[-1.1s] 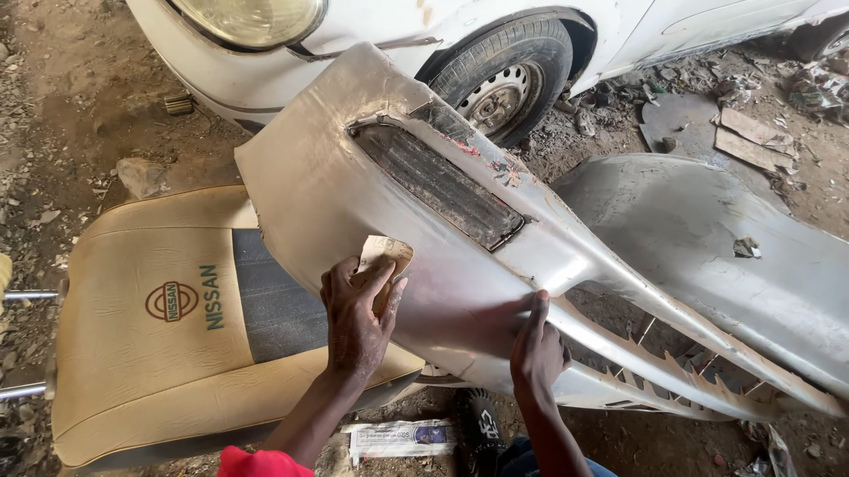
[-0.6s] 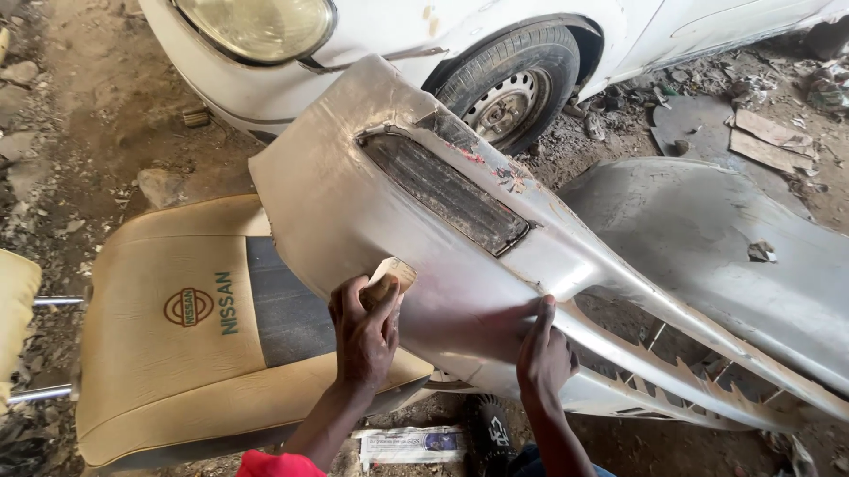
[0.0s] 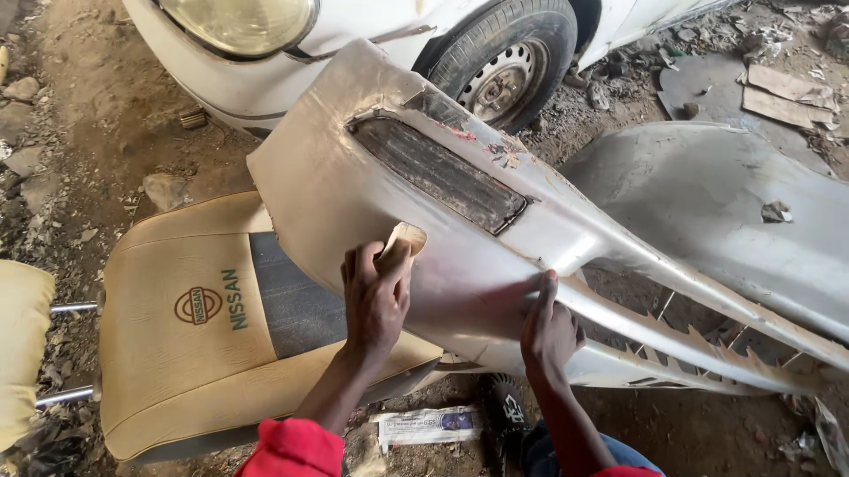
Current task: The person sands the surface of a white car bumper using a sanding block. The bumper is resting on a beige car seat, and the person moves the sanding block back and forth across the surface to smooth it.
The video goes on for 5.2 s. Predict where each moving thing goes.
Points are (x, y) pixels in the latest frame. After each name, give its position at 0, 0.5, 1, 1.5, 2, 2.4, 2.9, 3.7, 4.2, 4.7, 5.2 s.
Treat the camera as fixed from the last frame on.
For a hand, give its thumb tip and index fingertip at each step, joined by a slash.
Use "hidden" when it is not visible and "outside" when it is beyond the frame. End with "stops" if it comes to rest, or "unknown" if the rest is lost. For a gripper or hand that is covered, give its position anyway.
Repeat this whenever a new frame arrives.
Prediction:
tan sanding block: (401, 248) (391, 259) (403, 239) (393, 245) (392, 245) (381, 247) (380, 247) (375, 274) (381, 261) (393, 246) (389, 250)
left hand: (408, 267)/(409, 252) (395, 276)/(392, 258) (401, 260)/(398, 240) (394, 268)/(388, 246) (396, 265)/(390, 242) (386, 273)/(381, 249) (379, 283)/(377, 260) (372, 290)/(372, 270) (385, 278)/(382, 254) (394, 268)/(390, 247) (394, 271)/(389, 249)

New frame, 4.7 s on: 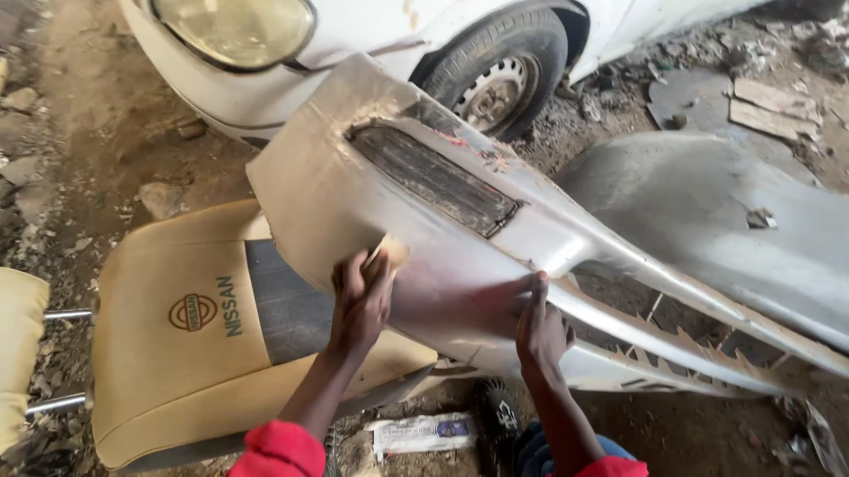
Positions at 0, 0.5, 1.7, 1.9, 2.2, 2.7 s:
tan sanding block: (387, 254) (384, 258) (387, 281) (387, 277) (384, 275) (377, 286)
left hand: (388, 276)/(385, 255) (388, 279)/(384, 257) (383, 302)/(383, 280) (385, 294)/(386, 272) (383, 294)/(382, 273) (374, 303)/(376, 282)

